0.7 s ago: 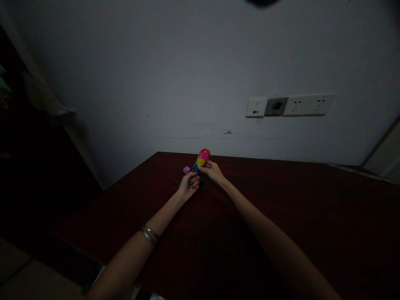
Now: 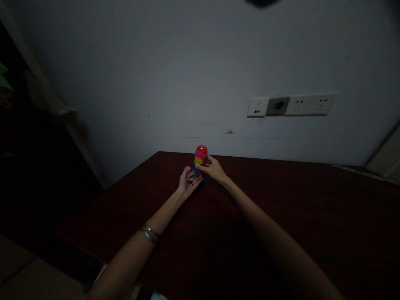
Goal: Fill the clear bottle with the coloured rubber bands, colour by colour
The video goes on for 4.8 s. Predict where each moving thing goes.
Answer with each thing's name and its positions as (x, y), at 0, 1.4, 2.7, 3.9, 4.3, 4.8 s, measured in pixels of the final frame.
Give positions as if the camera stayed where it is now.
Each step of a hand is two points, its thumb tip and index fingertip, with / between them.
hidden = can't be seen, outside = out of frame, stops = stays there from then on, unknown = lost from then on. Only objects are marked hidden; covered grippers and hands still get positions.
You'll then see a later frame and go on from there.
clear plastic bottle: (200, 157) (204, 156) (205, 157) (210, 154) (206, 156) (204, 157)
bunch of coloured rubber bands: (200, 158) (205, 155) (205, 157) (210, 154) (206, 157) (204, 158)
left hand: (189, 168)/(193, 170) (194, 173)/(192, 176) (195, 175)/(197, 172) (196, 177)/(198, 169) (197, 177)/(201, 167) (197, 182)/(202, 170)
right hand: (197, 167)/(199, 159) (201, 162)/(203, 158) (201, 165)/(203, 159) (206, 161)/(209, 155) (202, 165)/(204, 159) (201, 166)/(202, 160)

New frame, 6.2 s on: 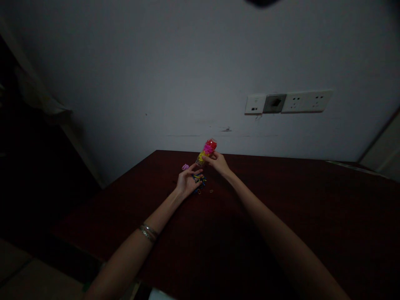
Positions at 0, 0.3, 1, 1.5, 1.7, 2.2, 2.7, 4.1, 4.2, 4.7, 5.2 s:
left hand: (195, 173)/(198, 164) (198, 179)/(201, 165) (194, 174)/(197, 168) (191, 167)/(194, 168) (193, 170)/(196, 168) (197, 180)/(202, 165) (196, 179)/(198, 167) (196, 170)/(197, 174) (197, 171)/(197, 172) (195, 176)/(198, 166) (189, 171)/(194, 163)

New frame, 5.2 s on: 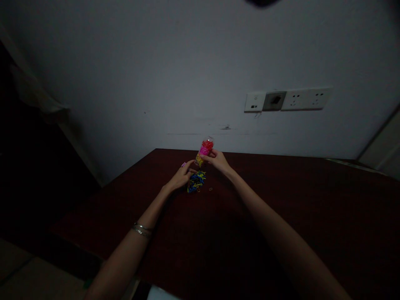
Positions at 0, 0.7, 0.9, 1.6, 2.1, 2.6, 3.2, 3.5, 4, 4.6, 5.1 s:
left hand: (189, 169)/(193, 161) (198, 173)/(198, 161) (201, 175)/(203, 163) (197, 175)/(199, 168) (193, 170)/(198, 169) (199, 174)/(199, 163) (200, 179)/(200, 163) (195, 175)/(198, 167) (196, 174)/(197, 164) (199, 184)/(202, 164) (199, 179)/(200, 168)
right hand: (201, 156)/(202, 152) (201, 157)/(201, 154) (199, 163)/(198, 159) (200, 161)/(200, 154) (199, 159)/(199, 152) (200, 159)/(201, 156) (200, 160)/(201, 155) (202, 158)/(203, 151) (200, 157)/(201, 152) (198, 164)/(197, 160) (202, 158)/(203, 152)

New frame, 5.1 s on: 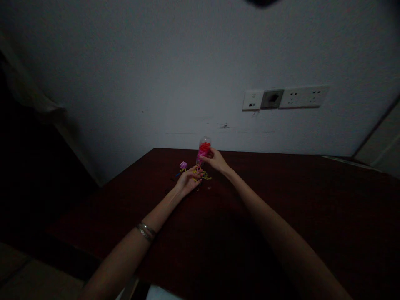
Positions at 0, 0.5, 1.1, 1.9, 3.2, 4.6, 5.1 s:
clear plastic bottle: (204, 150) (204, 149) (197, 156) (201, 150) (198, 154) (197, 154) (202, 150)
bunch of coloured rubber bands: (202, 158) (202, 157) (197, 159) (200, 163) (198, 161) (197, 163) (199, 169)
right hand: (200, 157)/(201, 151) (201, 155)/(201, 148) (195, 165)/(195, 160) (198, 158)/(199, 150) (196, 163)/(196, 156) (195, 163)/(195, 157) (199, 159)/(200, 150)

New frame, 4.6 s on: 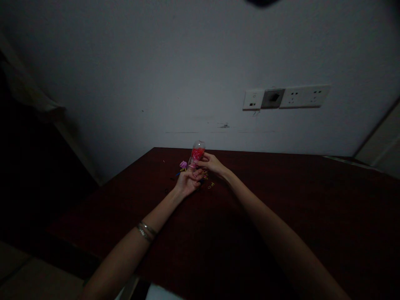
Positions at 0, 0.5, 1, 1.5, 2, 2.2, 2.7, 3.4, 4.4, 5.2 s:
bunch of coloured rubber bands: (197, 163) (199, 169) (199, 169) (199, 169) (199, 172) (199, 172) (199, 171) (200, 173) (201, 174) (200, 178)
left hand: (196, 179)/(198, 166) (194, 173)/(195, 166) (193, 172)/(195, 165) (195, 179)/(198, 163) (193, 170)/(194, 167) (193, 169)/(194, 166) (196, 182)/(200, 162) (194, 169)/(195, 167) (196, 177)/(196, 166) (195, 168)/(194, 169)
right hand: (195, 163)/(194, 157) (198, 159)/(200, 149) (198, 158)/(198, 151) (196, 161)/(196, 154) (199, 157)/(201, 149) (198, 158)/(200, 150) (196, 164)/(195, 157) (199, 159)/(200, 151) (197, 161)/(197, 153) (199, 158)/(200, 150)

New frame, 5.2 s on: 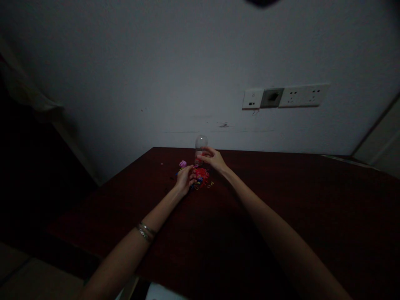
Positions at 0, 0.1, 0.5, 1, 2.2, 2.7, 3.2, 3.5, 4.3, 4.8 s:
clear plastic bottle: (201, 150) (201, 150) (202, 152) (200, 154) (204, 149) (205, 149) (206, 153) (207, 154) (215, 148) (213, 146)
pink bottle cap: (182, 164) (182, 164) (182, 164) (182, 164) (182, 164) (183, 164) (183, 163) (182, 162) (197, 151) (196, 152)
left hand: (194, 167)/(194, 169) (195, 169)/(193, 168) (192, 168)/(191, 163) (198, 178)/(198, 157) (193, 169)/(197, 165) (187, 165)/(190, 162) (185, 164)/(184, 164) (186, 165)/(183, 164) (196, 150)/(197, 151) (194, 148)/(197, 155)
right hand: (198, 157)/(200, 149) (198, 158)/(200, 149) (199, 158)/(201, 152) (197, 159)/(198, 156) (201, 155)/(204, 149) (203, 153)/(206, 146) (203, 157)/(207, 150) (205, 157)/(207, 151) (215, 147)/(224, 139) (210, 149)/(219, 140)

